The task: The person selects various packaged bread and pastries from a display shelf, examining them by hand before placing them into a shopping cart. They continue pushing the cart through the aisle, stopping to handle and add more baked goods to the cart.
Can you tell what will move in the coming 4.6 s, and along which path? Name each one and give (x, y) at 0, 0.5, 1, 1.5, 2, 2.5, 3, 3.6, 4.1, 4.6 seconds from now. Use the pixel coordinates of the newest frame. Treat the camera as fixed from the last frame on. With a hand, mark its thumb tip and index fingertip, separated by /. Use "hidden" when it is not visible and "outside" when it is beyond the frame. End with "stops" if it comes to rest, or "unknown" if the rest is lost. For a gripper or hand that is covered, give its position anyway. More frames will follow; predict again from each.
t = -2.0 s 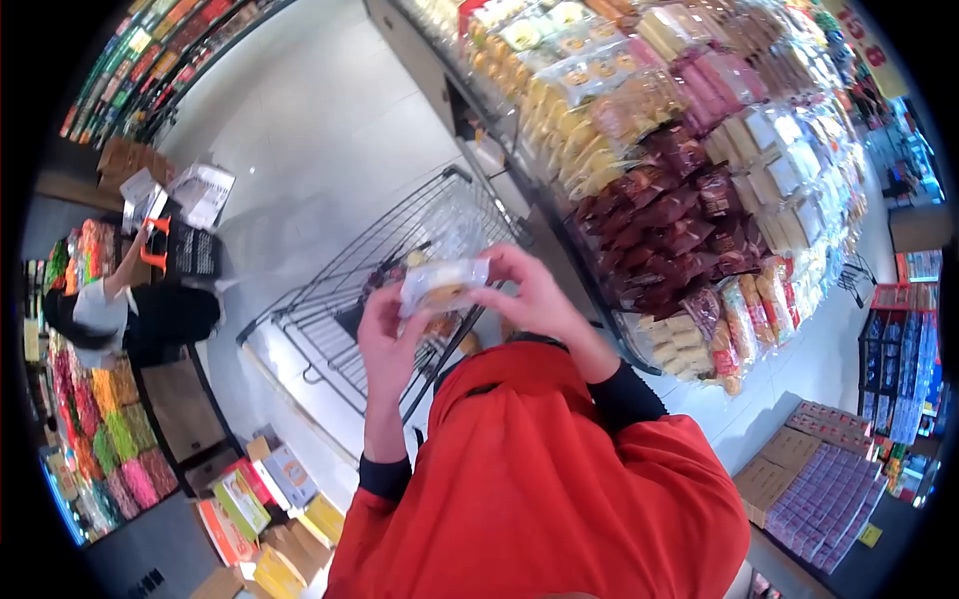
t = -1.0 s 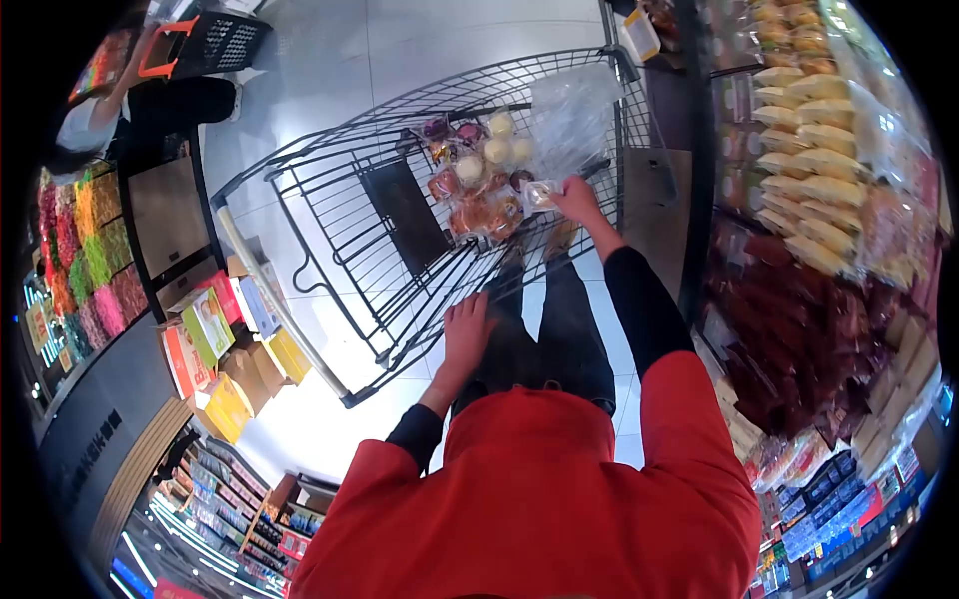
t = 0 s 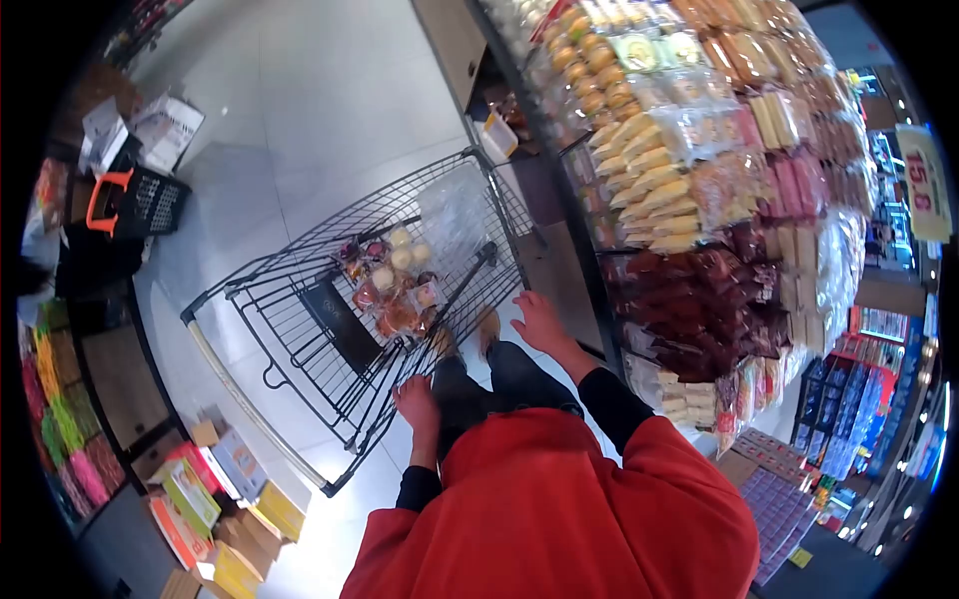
round pastry in translucent white wrapper: hidden hidden (724, 161) (697, 232) (685, 512) (540, 352) (517, 300) (483, 319) (451, 272) (452, 292)
black wire shopping cart: (372, 299) (379, 291) (373, 287) (363, 297) (350, 307) stops
left hand: (427, 379)/(424, 385) (424, 366)/(419, 369) (421, 366)/(417, 365) (433, 362)/(420, 344) (445, 361)/(446, 329) (460, 451)/(417, 321) (486, 363)/(434, 303) (484, 360)/(437, 321) (461, 393)/(441, 376) (492, 503)/(490, 501)
right hand: (514, 317)/(515, 298) (695, 203)/(712, 187) (711, 177)/(734, 164) (727, 280)/(721, 165) (745, 514)/(684, 353) (612, 368)/(589, 267) (554, 361)/(539, 211) (508, 324)/(484, 282) (452, 270)/(456, 261) (453, 291)/(457, 280)

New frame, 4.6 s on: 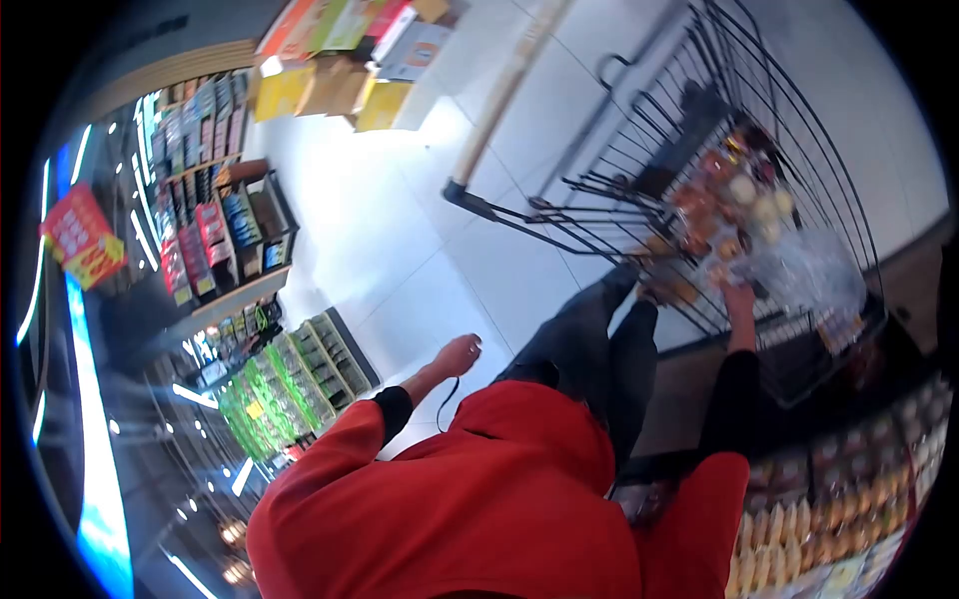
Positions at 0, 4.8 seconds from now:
round pastry in translucent white wrapper: (716, 276) (778, 216)
right hand: (718, 279)/(729, 280) (589, 319)/(594, 314)

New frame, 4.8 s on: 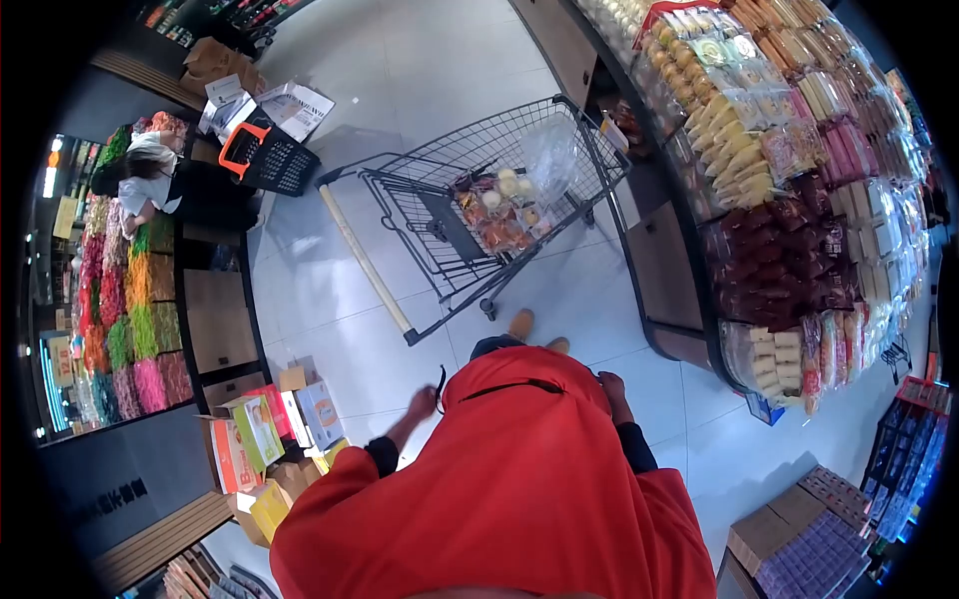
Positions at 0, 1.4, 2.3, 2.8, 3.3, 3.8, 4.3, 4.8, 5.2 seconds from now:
round pastry in translucent white wrapper: (541, 228) (541, 228) (541, 228) (541, 228) (541, 228) (541, 227) (540, 222) (554, 169) (482, 157)
black wire shopping cart: (477, 207) (484, 187) (477, 185) stops
right hand: (597, 373)/(596, 371) (592, 368)/(592, 369) (597, 366)/(594, 369) (605, 341)/(604, 343) (605, 223)/(604, 221) (548, 204)/(551, 200) (543, 214)/(549, 212) (549, 159)/(554, 158) (484, 140)/(472, 143)

